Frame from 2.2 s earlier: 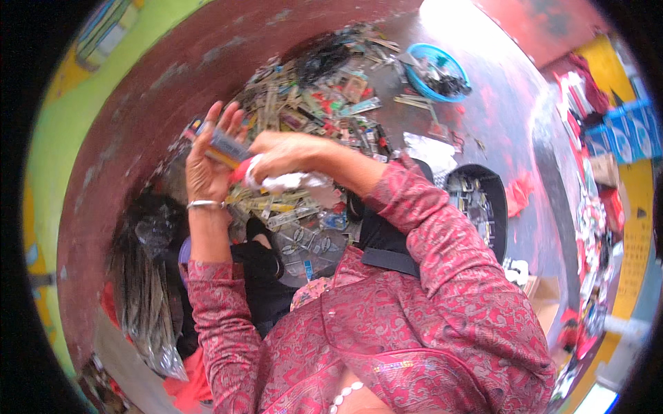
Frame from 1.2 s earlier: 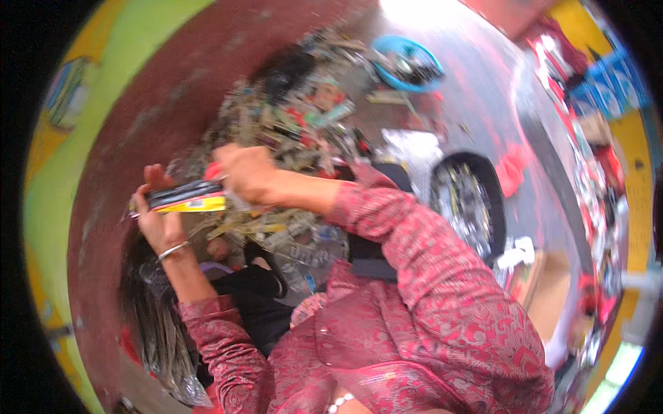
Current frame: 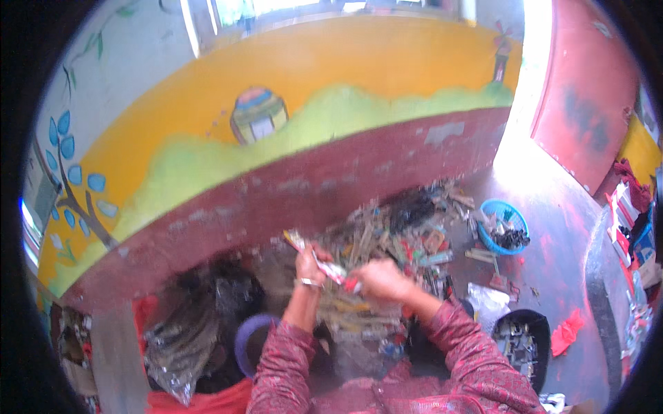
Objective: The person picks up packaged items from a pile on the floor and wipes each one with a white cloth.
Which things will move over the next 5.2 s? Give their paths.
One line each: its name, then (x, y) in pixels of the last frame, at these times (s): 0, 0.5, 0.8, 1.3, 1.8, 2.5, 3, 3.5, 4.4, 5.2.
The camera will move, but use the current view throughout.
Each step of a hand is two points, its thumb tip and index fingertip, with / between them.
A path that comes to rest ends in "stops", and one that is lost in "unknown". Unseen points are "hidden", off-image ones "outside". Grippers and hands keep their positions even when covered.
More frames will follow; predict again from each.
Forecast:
bundle of slim packaged items: (318, 261) (332, 248) (324, 253) (351, 243) (353, 255) (363, 259) (377, 257) (367, 262) (359, 258) (374, 267)
white cloth with red patch: (355, 286) (345, 268) (393, 261) (374, 287) (390, 247) (396, 262) (386, 265) (376, 265) (401, 258) (400, 242)
left hand: (310, 238)/(318, 243) (334, 240)/(350, 235) (313, 231)/(329, 225) (353, 248)/(362, 240) (361, 254)/(365, 261) (375, 271)/(372, 277) (386, 283)/(385, 271) (375, 280)/(379, 277) (369, 271)/(373, 262) (378, 282)/(385, 269)
right hand: (369, 278)/(366, 268) (347, 268)/(347, 258) (384, 245)/(381, 246) (361, 277)/(359, 276) (389, 230)/(387, 221) (392, 231)/(386, 234) (378, 248)/(375, 244) (371, 243)/(367, 245) (396, 224)/(389, 228) (399, 221)/(403, 220)

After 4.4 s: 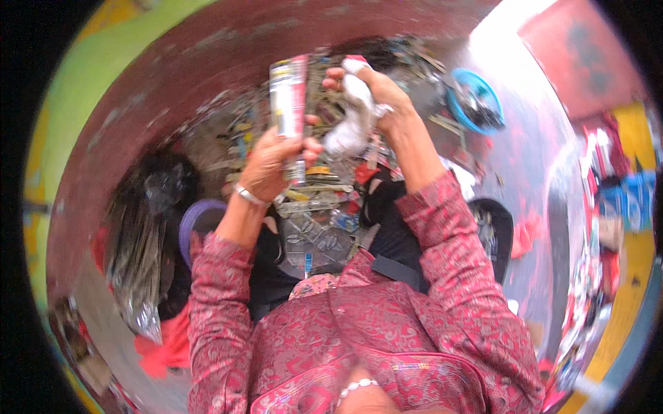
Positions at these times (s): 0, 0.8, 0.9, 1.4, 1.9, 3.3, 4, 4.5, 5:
bundle of slim packaged items: (290, 117) (314, 128) (307, 132) (275, 118) (268, 105) (248, 118) (262, 132) (264, 137) (279, 109)
white cloth with red patch: (353, 114) (351, 92) (360, 76) (363, 99) (334, 154) (350, 114) (353, 119) (311, 192) (309, 174)
left hand: (305, 136)/(311, 121) (320, 150)/(330, 130) (318, 147)/(327, 129) (292, 128)/(296, 106) (266, 113)/(275, 102) (216, 103)/(233, 85) (230, 101)/(254, 89) (255, 100)/(279, 100) (288, 121)/(306, 113)
right hand: (346, 67)/(335, 72) (351, 64)/(357, 63) (365, 48)/(371, 47) (358, 68)/(358, 71) (309, 133)/(309, 126) (348, 94)/(350, 89) (343, 98)/(334, 94) (288, 180)/(283, 179) (290, 156)/(286, 156)

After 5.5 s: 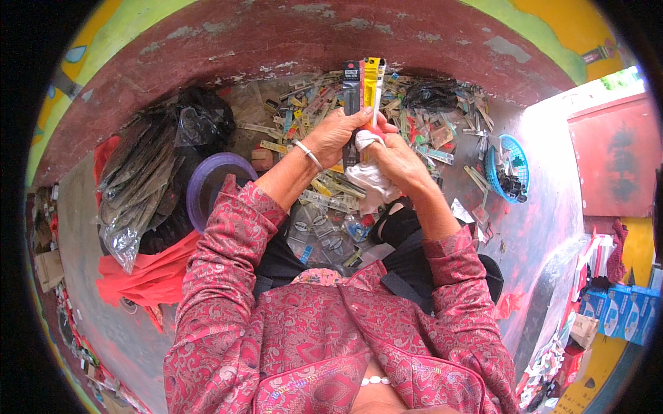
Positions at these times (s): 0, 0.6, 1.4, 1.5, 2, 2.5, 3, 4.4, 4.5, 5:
bundle of slim packaged items: (363, 106) (377, 144) (371, 137) (371, 136) (363, 157) (357, 168) (367, 153) (383, 88) (372, 92) (363, 104)
white cloth with red patch: (369, 168) (448, 108) (424, 152) (426, 143) (418, 166) (374, 143) (427, 145) (397, 173) (382, 174) (382, 190)
left hand: (369, 107)/(382, 119) (385, 147)/(391, 154) (381, 139)/(383, 150) (378, 144)/(378, 155) (376, 161)/(375, 166) (383, 157)/(386, 159) (362, 161)/(367, 162) (344, 91)/(373, 98) (382, 113)/(396, 109) (375, 110)/(381, 114)
right hand: (365, 142)/(356, 143) (458, 100)/(463, 95) (425, 108)/(411, 110) (428, 111)/(418, 103) (411, 137)/(401, 132) (388, 123)/(395, 115) (424, 132)/(418, 102) (381, 145)/(376, 140) (370, 145)/(366, 142) (372, 168)/(361, 167)

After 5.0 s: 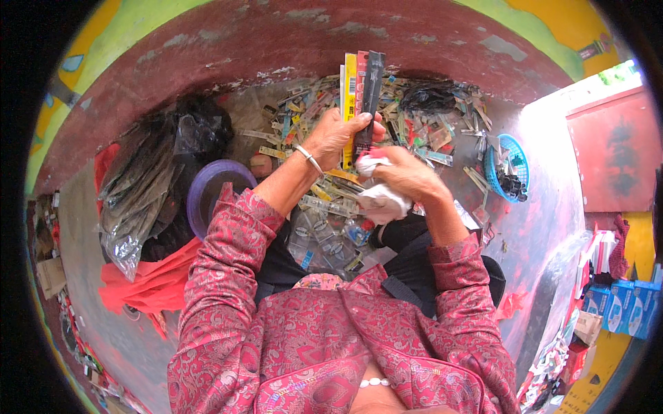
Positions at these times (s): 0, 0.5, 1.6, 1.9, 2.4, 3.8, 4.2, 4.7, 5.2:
bundle of slim packaged items: (358, 109) (375, 134) (370, 137) (375, 140) (382, 146) (381, 157) (379, 151) (376, 152) (365, 168)
white cloth with red patch: (380, 195) (406, 143) (458, 122) (408, 141) (417, 143) (419, 109) (412, 164) (401, 155) (373, 134)
left hand: (370, 115)/(377, 118) (384, 140)/(388, 141) (376, 143)/(380, 145) (384, 151)/(386, 151) (384, 143)/(395, 153) (387, 163)/(390, 170) (375, 138)/(395, 157) (384, 147)/(393, 162) (386, 151)/(393, 154)
right hand: (370, 173)/(359, 172) (409, 123)/(402, 116) (469, 100)/(466, 99) (406, 118)/(400, 111) (411, 126)/(408, 108) (427, 101)/(435, 92) (405, 120)/(380, 100) (394, 123)/(391, 119) (387, 116)/(388, 107)

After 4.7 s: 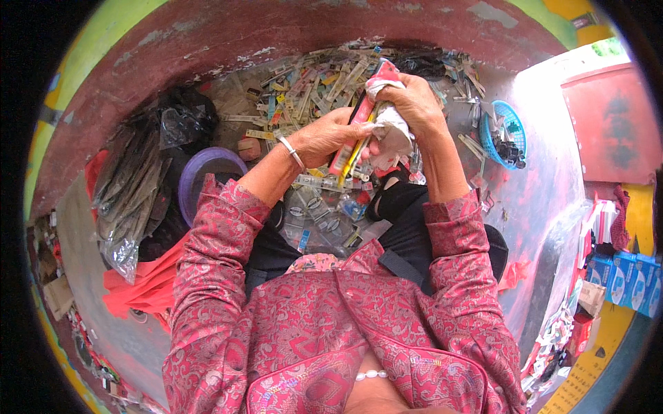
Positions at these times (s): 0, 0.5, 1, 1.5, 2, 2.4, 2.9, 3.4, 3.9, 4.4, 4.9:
bundle of slim packaged items: (363, 121) (352, 138) (362, 109) (369, 109) (365, 111) (359, 145) (367, 112) (365, 125) (367, 129) (349, 152) (363, 113)
white cloth with red patch: (391, 122) (357, 102) (390, 127) (404, 115) (399, 113) (356, 113) (416, 122) (421, 110) (421, 105) (368, 113) (419, 114)
left hand: (371, 114)/(381, 129) (373, 119)/(381, 122) (367, 109)/(372, 112) (363, 104)/(380, 112) (374, 121)/(384, 128) (379, 135)/(384, 138) (366, 114)/(383, 127) (374, 119)/(392, 128) (365, 102)/(398, 134) (377, 136)/(384, 136) (361, 120)/(387, 121)
right hand: (380, 89)/(376, 86) (371, 82)/(371, 73) (384, 90)/(379, 93) (398, 84)/(389, 73) (398, 82)/(395, 76) (370, 87)/(373, 73) (407, 84)/(395, 58) (411, 81)/(407, 73) (408, 86)/(406, 80) (381, 89)/(382, 80) (434, 68)/(421, 65)

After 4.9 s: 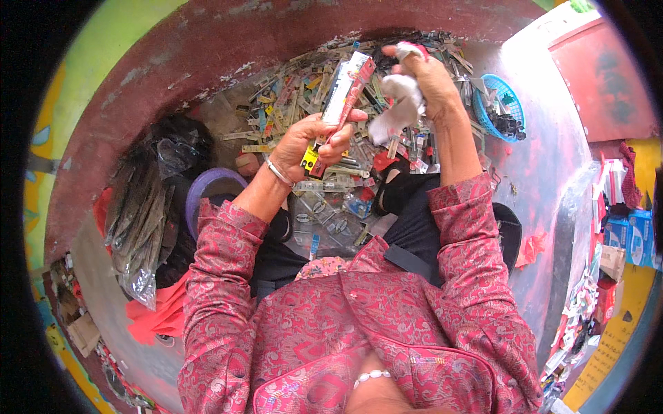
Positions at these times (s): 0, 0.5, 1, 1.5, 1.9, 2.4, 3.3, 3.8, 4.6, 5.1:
bundle of slim packaged items: (338, 114) (346, 127) (330, 112) (307, 114) (336, 63) (297, 95) (508, 196) (452, 198) (444, 190) (458, 203)
white cloth with red patch: (399, 103) (381, 102) (387, 37) (372, 100) (359, 153) (349, 167) (499, 246) (455, 224) (457, 218) (475, 233)
left hand: (335, 122)/(365, 117) (355, 132)/(369, 132) (331, 128)/(342, 132) (305, 111)/(317, 120) (279, 76)/(309, 100) (310, 79)/(328, 95) (425, 100)/(430, 105) (362, 119)/(367, 124) (359, 138)/(362, 142) (359, 143)/(364, 148)
right hand: (404, 53)/(392, 53) (375, 70)/(373, 65) (386, 51)/(389, 48) (334, 111)/(335, 101) (341, 112)/(332, 113) (322, 147)/(322, 149) (497, 221)/(493, 218) (449, 214)/(448, 215) (451, 210)/(453, 211) (466, 224)/(467, 223)

